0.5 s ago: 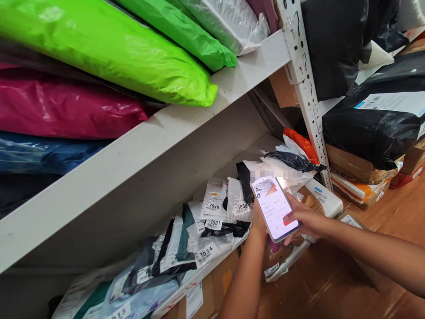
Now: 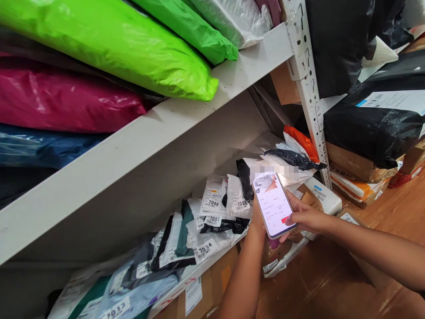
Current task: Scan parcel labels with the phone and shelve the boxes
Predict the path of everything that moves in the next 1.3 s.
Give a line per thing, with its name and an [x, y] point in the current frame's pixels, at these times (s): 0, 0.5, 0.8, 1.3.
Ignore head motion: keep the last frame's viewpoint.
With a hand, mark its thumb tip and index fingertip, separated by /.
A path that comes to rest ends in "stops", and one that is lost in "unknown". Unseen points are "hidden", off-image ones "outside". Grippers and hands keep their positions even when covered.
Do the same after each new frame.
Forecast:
smartphone: [274, 205] [260, 236] [260, 239] [260, 226]
right hand: [284, 228]/[270, 189] [276, 263]/[252, 216] [274, 265]/[252, 214] [273, 250]/[251, 213]

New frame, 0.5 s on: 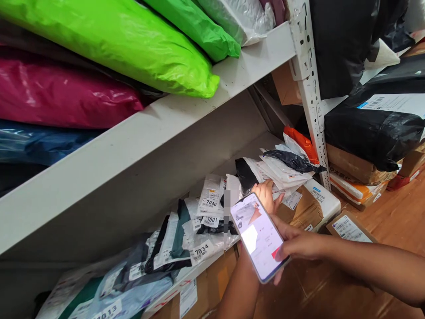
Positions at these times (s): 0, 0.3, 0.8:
smartphone: [259, 237] [259, 241] [259, 228]
left hand: [283, 194]/[275, 183] [281, 193]/[283, 188] [280, 196]/[277, 190]
right hand: [275, 266]/[250, 217] [273, 268]/[251, 215] [272, 253]/[250, 214]

